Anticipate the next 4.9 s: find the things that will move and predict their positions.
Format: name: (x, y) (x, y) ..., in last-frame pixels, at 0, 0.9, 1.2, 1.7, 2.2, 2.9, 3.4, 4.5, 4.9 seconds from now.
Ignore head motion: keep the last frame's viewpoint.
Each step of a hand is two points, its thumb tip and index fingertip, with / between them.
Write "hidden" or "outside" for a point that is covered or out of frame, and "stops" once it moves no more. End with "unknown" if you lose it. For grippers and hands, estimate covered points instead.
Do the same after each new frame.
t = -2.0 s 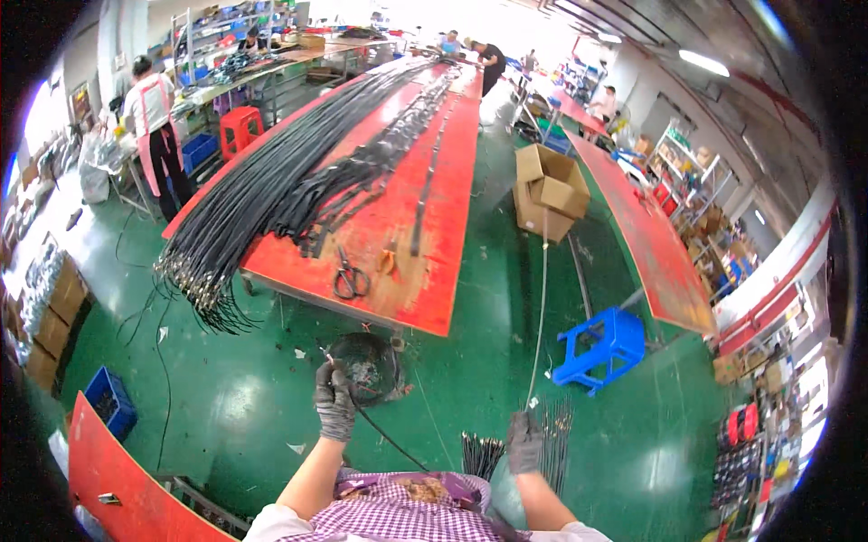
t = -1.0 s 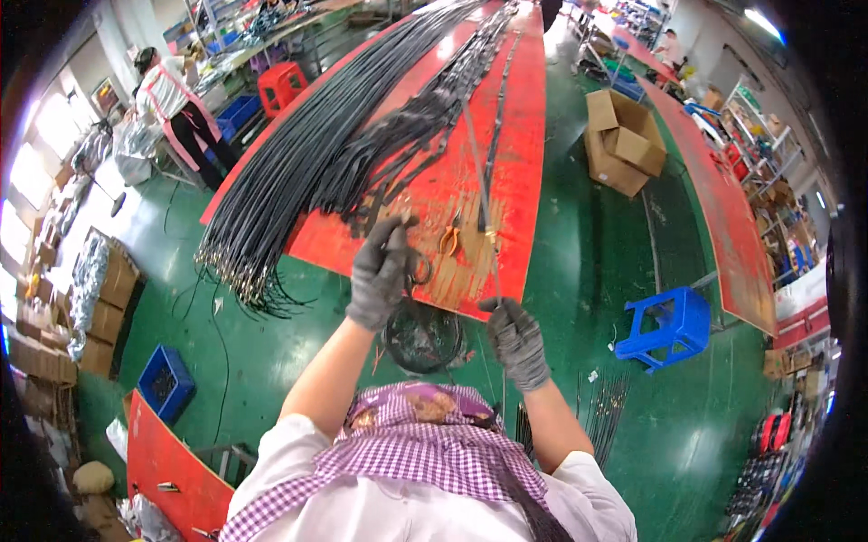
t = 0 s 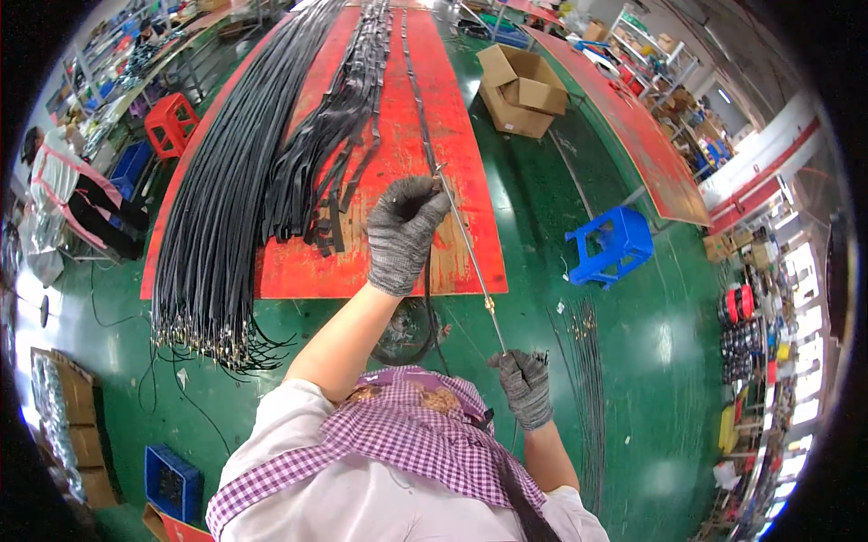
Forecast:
thin wire with metal probe and brass fitting: (490, 304) (542, 310) (607, 366) (647, 409) (691, 381) (682, 369) (675, 364) (646, 357) (604, 352)
black cable: (430, 309) (480, 410) (544, 450) (619, 447) (632, 435) (667, 375) (593, 413) (592, 450) (556, 450)
left hand: (445, 203)/(433, 190) (529, 328)/(536, 315) (598, 383)/(601, 368) (626, 429)/(636, 410) (620, 405)/(631, 383) (654, 386)/(664, 366) (654, 384)/(653, 357) (641, 378)/(644, 358) (591, 375)/(593, 352)
right hand: (507, 357)/(495, 363) (547, 381)/(538, 373) (593, 408)/(596, 404) (642, 424)/(649, 411) (683, 394)/(678, 383) (678, 381)/(671, 369) (671, 379)/(669, 368) (642, 378)/(638, 365) (607, 367)/(595, 365)

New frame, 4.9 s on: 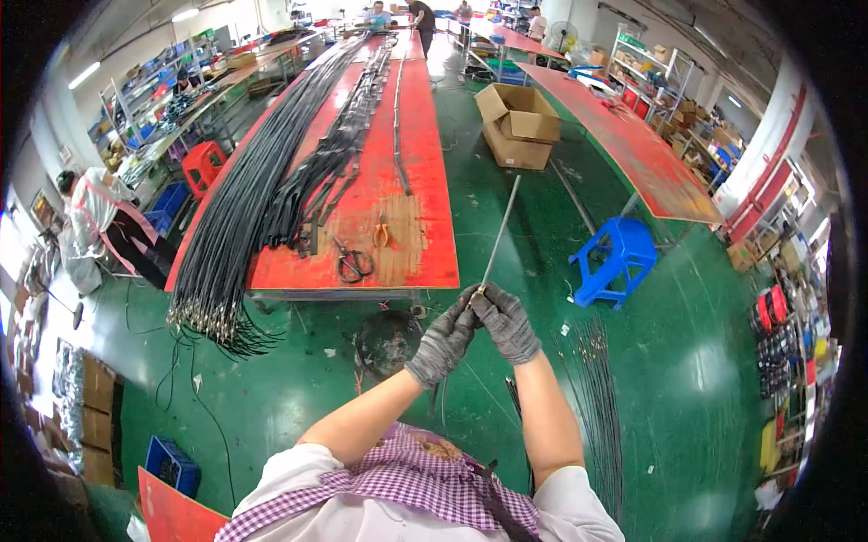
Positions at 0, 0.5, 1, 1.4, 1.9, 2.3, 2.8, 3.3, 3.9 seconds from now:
thin wire with metal probe and brass fitting: (480, 290) (417, 266) (387, 300) (375, 311) (384, 314) (399, 321) (367, 324) (328, 351) (322, 353)
black cable: (434, 400) (397, 359) (375, 364) hidden hidden hidden hidden hidden hidden
black scissors: (351, 262) (351, 262) (351, 262) (351, 262) (351, 262) (351, 262) (351, 262) (351, 262) (327, 250)
orange-handled pliers: (381, 232) (381, 232) (381, 232) (381, 232) (381, 232) (381, 232) (381, 232) (381, 232) (352, 219)
left hand: (471, 317)/(476, 296) (411, 285)/(422, 276) (383, 337)/(391, 326) (385, 332)/(386, 324) (393, 323)/(397, 320) (398, 344)/(400, 334) (369, 341)/(369, 329) (335, 368)/(332, 360) (326, 375)/(324, 367)
right hand: (476, 301)/(469, 303) (411, 271)/(414, 274) (375, 296)/(381, 303) (400, 344)/(410, 347) (513, 441)/(523, 446) (504, 422)/(512, 423) (455, 379)/(462, 380) (359, 265)/(373, 245) (330, 248)/(337, 235)

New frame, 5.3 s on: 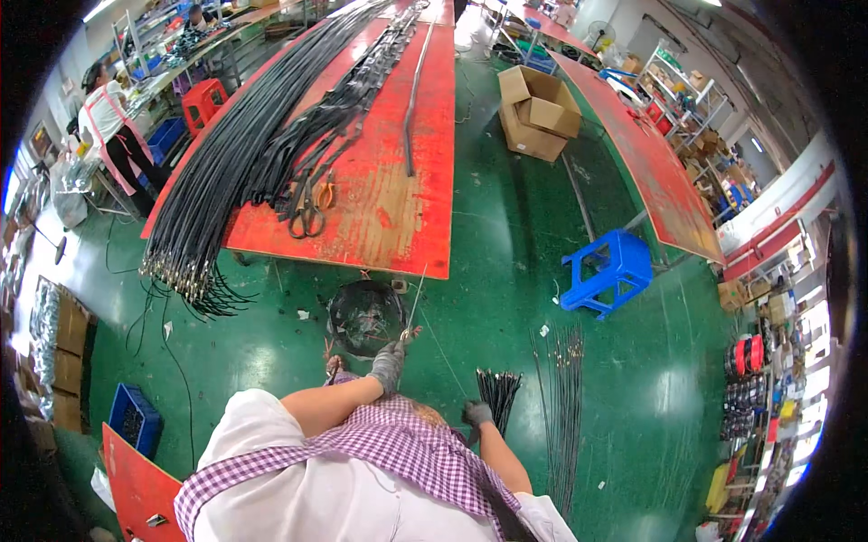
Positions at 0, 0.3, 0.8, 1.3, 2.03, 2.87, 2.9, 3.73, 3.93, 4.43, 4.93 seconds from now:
thin wire with metal probe and brass fitting: (406, 335) (398, 332) (388, 331) (391, 330) (350, 289) (327, 253) (328, 252) (372, 227) (379, 234) (383, 225) (359, 235)
black cable: hidden hidden hidden hidden (360, 336) hidden hidden (368, 283) (369, 293) (361, 283) (334, 294)
green pull cord: hidden hidden hidden hidden (377, 210) (356, 213) (356, 212) (372, 198) (371, 222) (366, 177) (352, 169)
left hand: (408, 346)/(409, 347) (398, 341)/(401, 341) (388, 340)/(391, 342) (384, 352)/(384, 344) (353, 296)/(360, 303) (326, 258)/(329, 263) (326, 258)/(330, 262) (371, 233)/(376, 239) (377, 242)/(380, 248) (380, 230)/(382, 239) (359, 247)/(357, 248)
right hand: (469, 411)/(470, 413) (446, 410)/(449, 409) (455, 437)/(465, 436) (458, 440)/(461, 439) (359, 373)/(358, 366) (393, 227)/(395, 230) (394, 226)/(395, 228) (373, 244)/(377, 234) (388, 275)/(394, 267) (381, 228)/(386, 227) (369, 231)/(362, 231)

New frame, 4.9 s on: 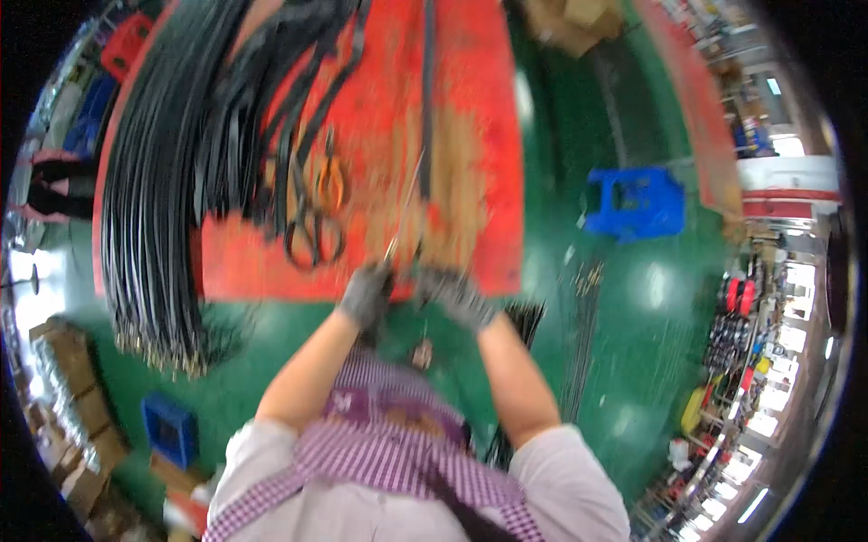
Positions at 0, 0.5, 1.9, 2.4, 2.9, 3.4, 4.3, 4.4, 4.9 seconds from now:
thin wire with metal probe and brass fitting: (391, 249) (348, 297) (433, 292) (480, 340) (506, 364) (518, 353) (460, 303) (459, 302) (459, 316)
black cable: (383, 361) (351, 389) (427, 381) (480, 436) (492, 422) (502, 408) (443, 345) stops
long black sleeve: (427, 102) (427, 102) (427, 102) (427, 102) (427, 102) (427, 102) (467, 151) stops
green pull cord: (418, 264) (428, 253) (399, 313) (492, 399) (539, 431) (566, 409) (470, 287) (468, 286) (463, 291)
left hand: (397, 275)/(393, 271) (351, 330)/(352, 321) (417, 308)/(420, 302) (457, 354)/(464, 343) (475, 377)/(486, 362) (428, 377)/(441, 364) (465, 158)/(463, 177) (463, 158)/(460, 177) (463, 160)/(456, 177)
right hand: (426, 283)/(410, 275) (413, 236)/(407, 222) (421, 312)/(417, 298) (482, 354)/(474, 333) (490, 385)/(487, 366) (511, 374)/(494, 368) (464, 314)/(454, 325) (464, 314)/(451, 326) (464, 328)/(449, 340)

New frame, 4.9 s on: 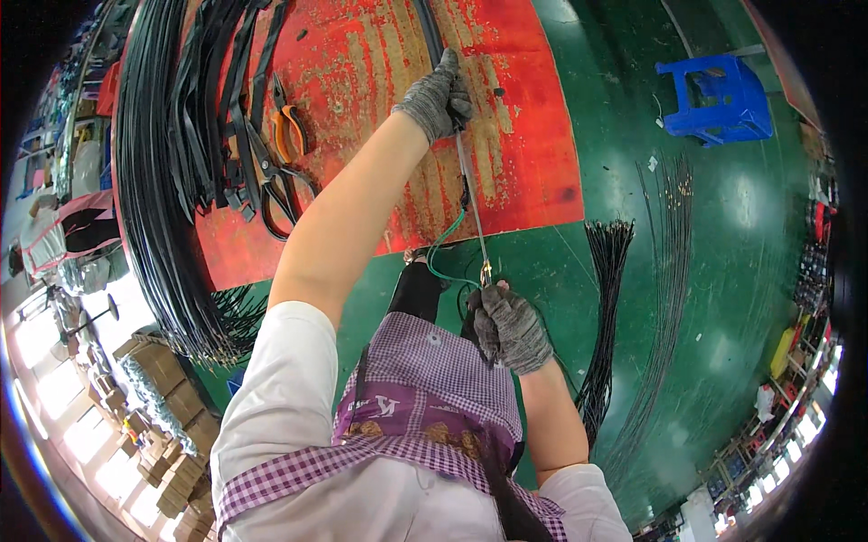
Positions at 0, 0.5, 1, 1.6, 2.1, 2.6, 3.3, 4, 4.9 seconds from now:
thin wire with metal probe and brass fitting: (486, 272) (463, 214) (438, 156) (435, 149) (429, 98) (430, 106) (440, 239) (436, 270) hidden
black cable: (464, 309) (466, 310) (455, 267) (465, 257) (457, 222) (446, 225) (429, 229) (429, 261) (437, 239)
long black sleeve: (430, 33) (412, 20) (414, 39) (406, 37) (400, 5) (395, 2) (405, 23) (399, 49) (428, 38)
green pull cord: (434, 252) (411, 187) (410, 161) hidden hidden hidden hidden hidden hidden
left hand: (454, 52)/(451, 77) (434, 35)/(431, 64) (433, 59)/(432, 85) (429, 68)/(433, 97) (410, 24)/(414, 50) (405, 19)/(408, 40) (412, 46)/(418, 72) (397, 68)/(410, 75) (444, 143)/(452, 144)
right hand: (492, 290)/(474, 308) (474, 227)/(457, 251) (444, 169)/(433, 189) (431, 164)/(426, 180) (425, 117)/(427, 134) (435, 132)/(447, 136) (428, 128)/(412, 143) (421, 161)/(416, 182) (310, 132)/(339, 111)

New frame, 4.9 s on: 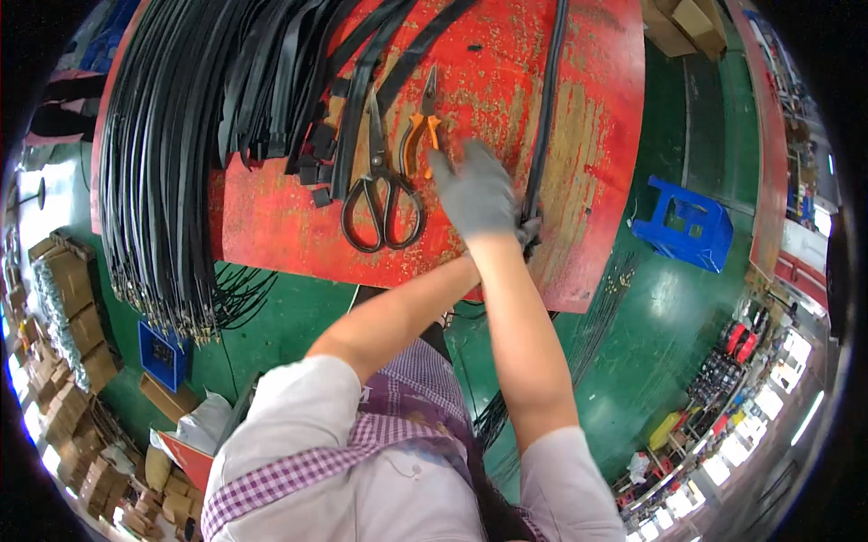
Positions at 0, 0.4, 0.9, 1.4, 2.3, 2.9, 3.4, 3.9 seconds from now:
thin wire with metal probe and brass fitting: hidden hidden (505, 278) (496, 319) (477, 303) (465, 369) (450, 392) (429, 342)
black cable: (500, 299) (496, 289) (500, 280) (495, 289) (478, 298) (486, 273) (462, 315) (437, 300)
orange-handled pliers: (425, 131) (511, 182) (524, 294) (530, 258) (512, 305) (515, 308) (510, 293) (506, 295)
long black sleeve: (547, 115) (536, 112) (545, 154) (546, 153) (532, 212) (529, 264) (544, 209) (591, 170)
left hand: (523, 217)/(524, 219) (515, 221)/(522, 205) (525, 235)/(533, 206) (526, 241)/(530, 211) (464, 327)/(450, 307) (491, 310)/(477, 293) (462, 367)/(457, 360) (438, 385)/(437, 389)
right hand: (448, 162)/(476, 155) (514, 219)/(513, 206) (519, 320)/(512, 299) (522, 273)/(513, 268) (504, 302)/(500, 305) (507, 295)/(504, 299) (504, 287)/(499, 293) (504, 287)/(498, 296)

